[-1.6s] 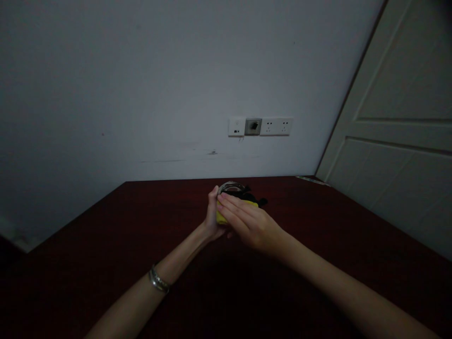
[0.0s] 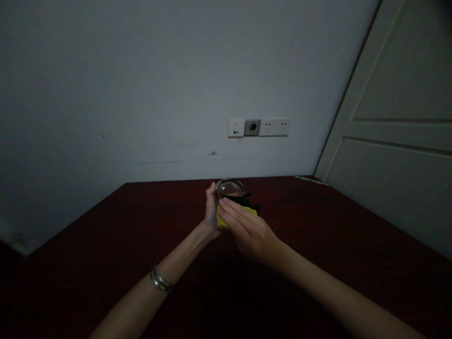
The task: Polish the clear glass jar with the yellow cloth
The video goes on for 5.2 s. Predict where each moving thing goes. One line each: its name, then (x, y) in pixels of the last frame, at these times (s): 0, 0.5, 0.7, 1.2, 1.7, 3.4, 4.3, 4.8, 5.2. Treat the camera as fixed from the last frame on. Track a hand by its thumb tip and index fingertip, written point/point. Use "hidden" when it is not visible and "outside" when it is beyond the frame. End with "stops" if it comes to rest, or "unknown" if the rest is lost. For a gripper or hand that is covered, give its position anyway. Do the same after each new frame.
small clear glass jar: (230, 196) (227, 196) (229, 200) (227, 201) (225, 202) hidden (227, 203) (222, 203) (226, 207)
yellow cloth with black backing: (237, 216) (238, 217) (237, 210) (238, 216) (243, 216) (238, 212) (244, 237) (249, 233) (249, 233)
left hand: (212, 183)/(236, 196) (210, 183)/(234, 195) (217, 189)/(243, 205) (224, 195)/(238, 215) (211, 189)/(236, 209) (220, 196)/(241, 212) (223, 196)/(232, 206) (225, 210)/(226, 194) (227, 224)/(229, 193)
right hand: (234, 225)/(218, 213) (236, 227)/(220, 215) (232, 222)/(218, 209) (239, 210)/(226, 195) (248, 210)/(242, 195) (234, 222)/(218, 206) (235, 225)/(229, 224) (241, 202)/(233, 191) (234, 225)/(228, 199)

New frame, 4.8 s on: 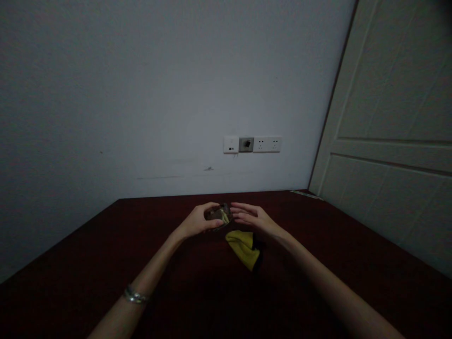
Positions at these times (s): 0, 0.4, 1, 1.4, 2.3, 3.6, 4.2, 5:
small clear glass jar: (219, 217) (222, 220) (224, 220) (232, 216) (298, 226) (298, 231) stops
left hand: (222, 223)/(223, 207) (224, 238)/(225, 206) (225, 237)/(223, 209) (235, 233)/(229, 206) (310, 242)/(290, 220) (232, 204)/(219, 197) (191, 224)/(187, 219) (193, 228)/(189, 221)
right hand: (237, 215)/(230, 204) (231, 238)/(225, 212) (229, 237)/(229, 213) (240, 231)/(237, 207) (310, 240)/(299, 219) (307, 218)/(300, 203) (246, 222)/(245, 216) (249, 226)/(248, 220)

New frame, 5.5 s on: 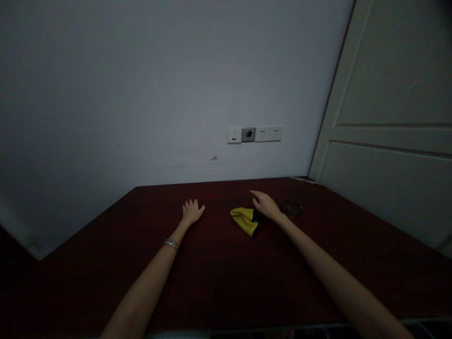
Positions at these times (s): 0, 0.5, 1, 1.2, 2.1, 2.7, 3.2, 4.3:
small clear glass jar: (292, 208) (292, 208) (292, 208) (291, 207) (291, 207) (265, 190) (195, 198) (184, 215)
left hand: (202, 206)/(198, 201) (235, 201)/(226, 190) (288, 218)/(275, 190) (293, 219)/(281, 190) (291, 217)/(277, 189) (262, 202)/(253, 174) (191, 210)/(187, 182) (177, 226)/(178, 199)
right hand: (249, 198)/(248, 192) (294, 195)/(300, 172) (302, 217)/(309, 187) (298, 218)/(305, 189) (295, 214)/(301, 189) (266, 199)/(274, 173) (191, 210)/(201, 181) (187, 226)/(194, 197)

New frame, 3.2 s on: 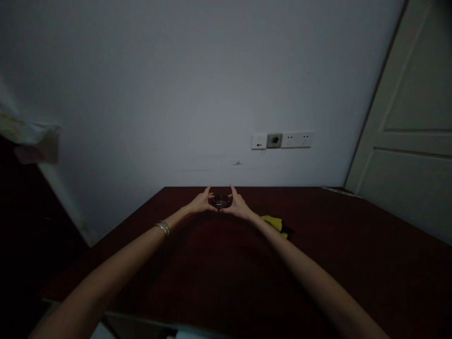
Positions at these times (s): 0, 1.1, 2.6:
small clear glass jar: (221, 202) (210, 217) (213, 214)
yellow cloth with black backing: (276, 226) (276, 226) (265, 219)
left hand: (217, 213)/(213, 185) (204, 227)/(204, 201) (253, 226)/(260, 225)
right hand: (218, 213)/(227, 185) (213, 228)/(219, 200) (282, 208)/(275, 206)

